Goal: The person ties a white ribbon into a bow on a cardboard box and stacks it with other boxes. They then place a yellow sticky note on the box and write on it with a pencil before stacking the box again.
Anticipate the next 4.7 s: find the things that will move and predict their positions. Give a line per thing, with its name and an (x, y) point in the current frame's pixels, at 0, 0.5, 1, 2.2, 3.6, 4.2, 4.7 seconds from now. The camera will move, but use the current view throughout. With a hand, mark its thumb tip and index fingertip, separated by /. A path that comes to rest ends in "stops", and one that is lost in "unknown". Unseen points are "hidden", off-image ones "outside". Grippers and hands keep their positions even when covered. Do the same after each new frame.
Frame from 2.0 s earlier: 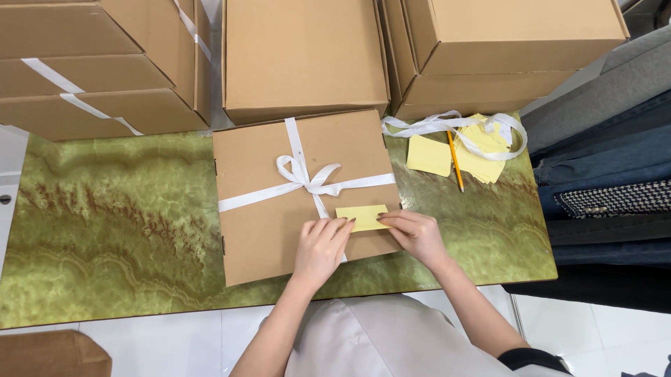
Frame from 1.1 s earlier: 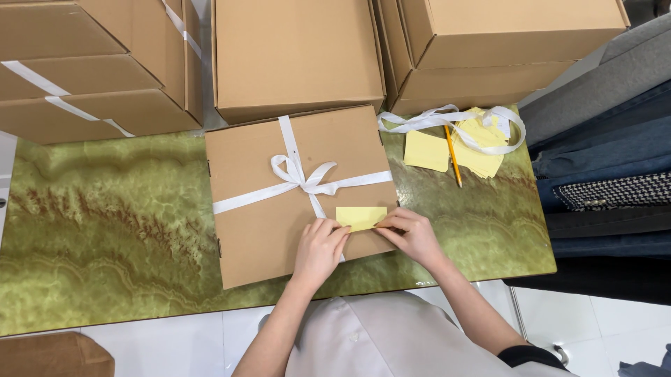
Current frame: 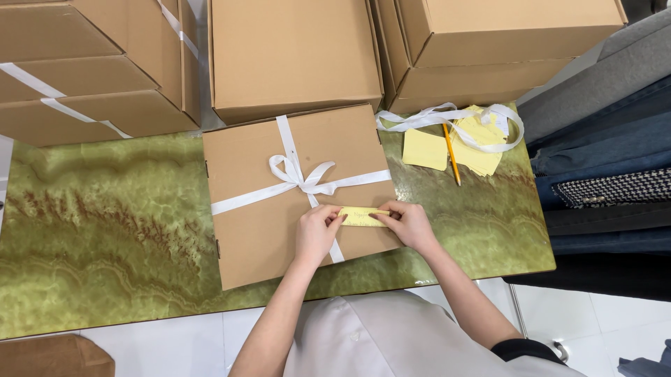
folded yellow paper note: (363, 216) (363, 215) (363, 216) (363, 216) (369, 211) (369, 203) (367, 197)
left hand: (341, 220)/(342, 212) (342, 218)/(341, 205) (341, 218)/(339, 205) (355, 242)/(356, 220) (348, 215)/(349, 209) (350, 232)/(351, 211) (354, 235)/(354, 211)
right hand: (378, 217)/(376, 213) (376, 218)/(376, 211) (375, 217)/(377, 212) (365, 233)/(362, 211) (382, 211)/(381, 213) (383, 201)/(391, 205) (445, 166)/(460, 166)

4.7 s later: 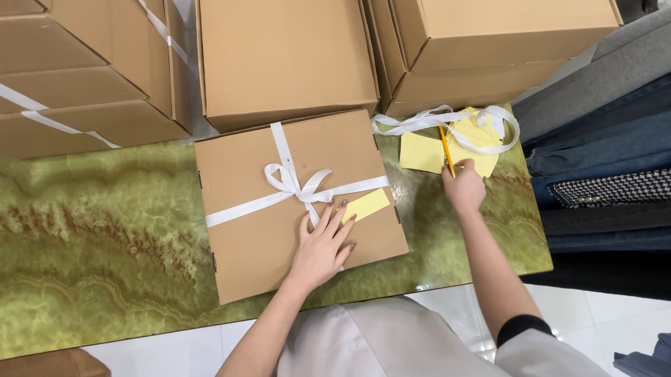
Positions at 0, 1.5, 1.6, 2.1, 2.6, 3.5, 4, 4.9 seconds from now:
folded yellow paper note: (365, 205) (356, 207) (354, 208) (352, 208) (351, 207) (350, 209) (351, 211) (353, 205)
orange pencil: (448, 155) (395, 185) (394, 187) (399, 192) (394, 195) (392, 199) (388, 199) (375, 201)
right hand: (442, 170)/(457, 169) (359, 192)/(355, 198) (359, 191)/(352, 197) (355, 198)/(352, 198) (355, 193)/(347, 194) (351, 203)/(346, 199) (343, 192)/(345, 209) (334, 194)/(345, 209)

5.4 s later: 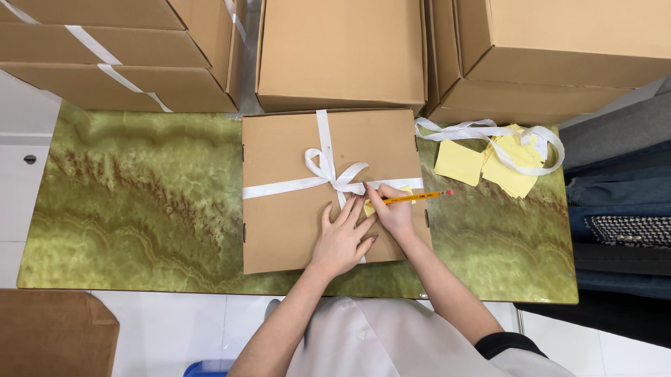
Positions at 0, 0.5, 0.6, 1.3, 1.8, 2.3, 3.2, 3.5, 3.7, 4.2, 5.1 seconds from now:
orange pencil: (411, 197) (412, 199) (413, 199) (416, 198) (414, 198) (416, 197) (420, 199) (421, 198) (422, 196) (428, 188) (420, 195)
right hand: (368, 188)/(378, 205) (368, 188)/(376, 204) (370, 188)/(378, 205) (371, 187)/(380, 205) (371, 187)/(381, 207) (373, 186)/(382, 206) (377, 184)/(385, 205) (379, 184)/(386, 205) (380, 184)/(387, 205) (383, 180)/(386, 201) (375, 185)/(386, 204)

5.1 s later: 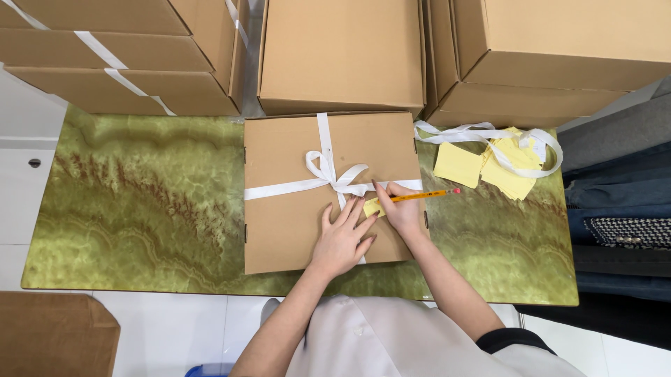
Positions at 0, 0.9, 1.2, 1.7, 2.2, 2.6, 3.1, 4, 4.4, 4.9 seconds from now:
right hand: (375, 186)/(386, 205) (380, 184)/(391, 204) (380, 185)/(391, 205) (382, 183)/(392, 204) (383, 183)/(392, 204) (385, 183)/(394, 204) (389, 180)/(396, 202) stops

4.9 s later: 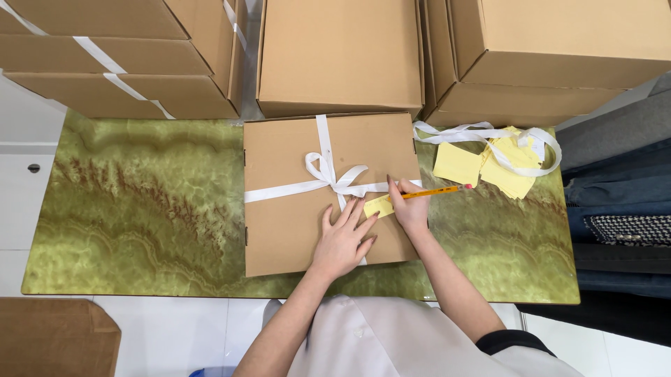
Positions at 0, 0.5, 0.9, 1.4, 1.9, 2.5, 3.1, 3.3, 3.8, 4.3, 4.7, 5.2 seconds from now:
orange pencil: (430, 193) (431, 192) (434, 193) (435, 192) (436, 192) (439, 194) (439, 194) (442, 195) (441, 195) (458, 190) (459, 203) (425, 200)
right hand: (390, 181)/(399, 201) (389, 182)/(399, 203) (392, 179)/(399, 199) (395, 179)/(401, 200) (396, 178)/(401, 199) (397, 177)/(402, 199) (399, 179)/(403, 199) (402, 179)/(405, 200) (402, 177)/(405, 199) (410, 170)/(409, 190) (403, 186)/(405, 192) (379, 190)/(382, 207)

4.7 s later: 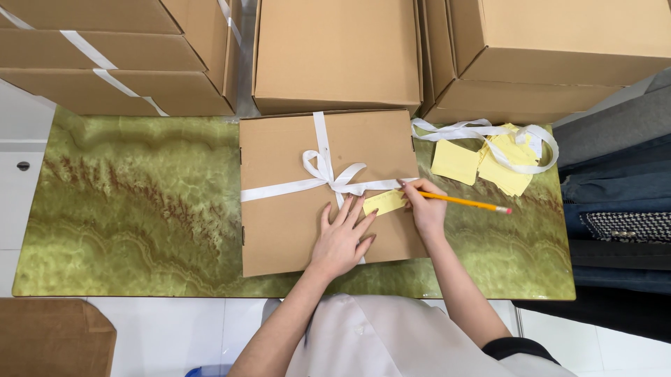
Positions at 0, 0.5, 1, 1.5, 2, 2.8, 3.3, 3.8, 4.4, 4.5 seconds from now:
orange pencil: (458, 201) (423, 198) (417, 199) (413, 202) (412, 203) (415, 202) stops
right hand: (402, 183)/(403, 190) (378, 188)/(380, 205) (370, 192)/(379, 207) (368, 194)/(377, 207) (369, 194)/(380, 209) (371, 193)/(382, 209) (373, 191)/(384, 208) stops

